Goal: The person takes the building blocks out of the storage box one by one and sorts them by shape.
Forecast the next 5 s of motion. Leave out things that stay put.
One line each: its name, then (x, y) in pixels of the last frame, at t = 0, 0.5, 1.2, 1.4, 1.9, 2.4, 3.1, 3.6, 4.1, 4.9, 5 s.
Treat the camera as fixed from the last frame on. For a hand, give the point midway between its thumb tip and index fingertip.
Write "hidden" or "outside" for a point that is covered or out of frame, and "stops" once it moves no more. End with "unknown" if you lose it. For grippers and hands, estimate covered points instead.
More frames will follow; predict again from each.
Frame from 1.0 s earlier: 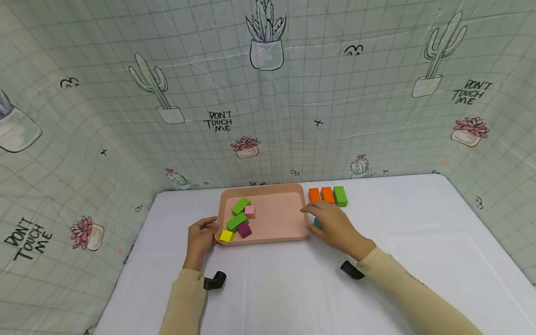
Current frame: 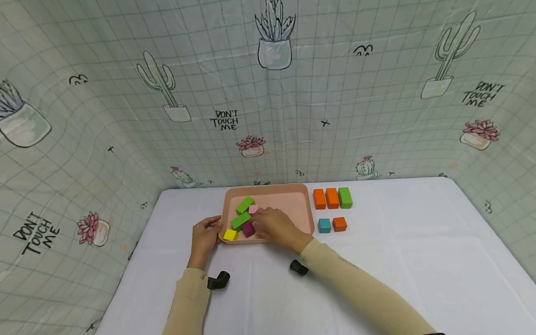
purple cube: (249, 229) (248, 230) (265, 223) (279, 216) (324, 212) (358, 217) (354, 222) stops
right hand: (255, 227) (250, 230) (267, 222) (279, 216) (326, 211) (359, 216) (355, 221) (353, 220) (341, 216) (277, 222) (271, 221)

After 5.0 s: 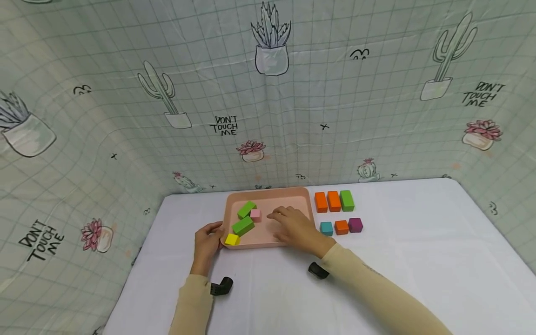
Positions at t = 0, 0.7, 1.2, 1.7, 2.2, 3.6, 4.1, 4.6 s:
green rectangular block: (243, 226) (243, 226) (239, 229) (246, 232) (258, 230) (319, 209) (356, 206) (367, 205)
right hand: (272, 225) (246, 226) (239, 231) (245, 235) (257, 229) (319, 209) (357, 205) (368, 204)

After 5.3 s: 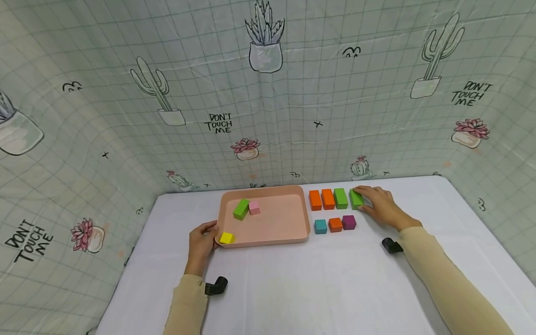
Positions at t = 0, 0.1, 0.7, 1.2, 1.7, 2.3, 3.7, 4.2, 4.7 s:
green rectangular block: (241, 208) (241, 208) (241, 208) (241, 208) (241, 208) (241, 208) (238, 212) (243, 217) (254, 211)
right hand: (356, 197) (355, 197) (354, 198) (326, 199) (282, 207) (248, 207) (239, 211) (243, 215) (255, 209)

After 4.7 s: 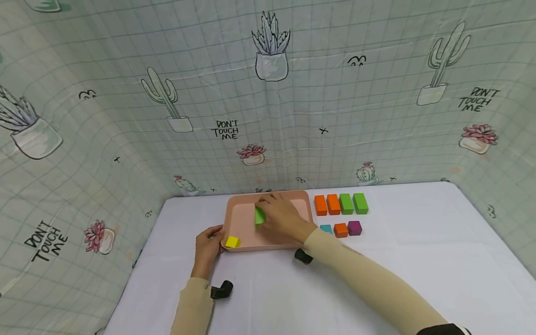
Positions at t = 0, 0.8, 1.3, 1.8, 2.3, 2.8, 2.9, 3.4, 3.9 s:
green rectangular block: (260, 215) (332, 203) (368, 207) (379, 207) (375, 203) stops
right hand: (261, 214) (331, 204) (368, 208) (378, 206) (374, 203) (373, 202) (373, 202) (359, 204) (317, 211)

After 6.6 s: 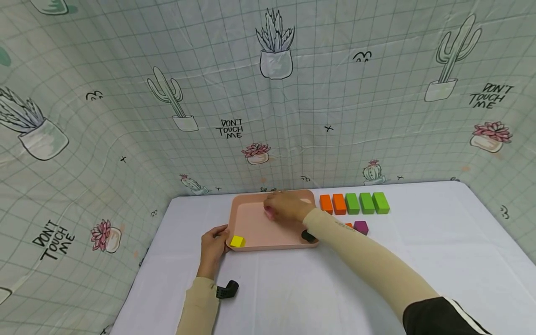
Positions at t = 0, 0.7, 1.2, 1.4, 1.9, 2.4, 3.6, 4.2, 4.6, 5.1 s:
pink cube: (270, 212) (305, 198) (350, 203) (362, 209) (378, 222) (375, 226) hidden (375, 226) stops
right hand: (272, 211) (305, 201) (349, 204) (361, 209) (379, 220) (374, 225) (345, 221) (292, 231) (272, 232) (255, 234)

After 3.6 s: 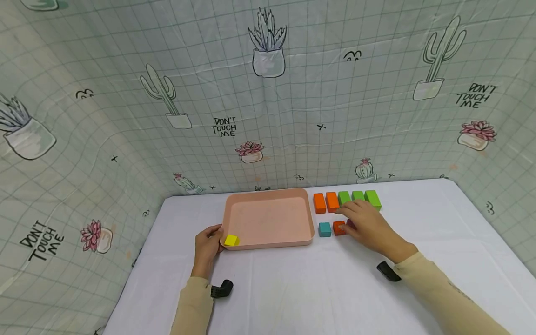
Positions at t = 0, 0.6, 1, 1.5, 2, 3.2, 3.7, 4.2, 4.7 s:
yellow cube: (231, 240) (231, 240) (231, 240) (231, 240) (231, 240) (240, 237) (269, 221) (309, 217) (355, 216)
right hand: (338, 219) (286, 229) (266, 231) (249, 233) (239, 236) (243, 233) (271, 219) (312, 216) (360, 214)

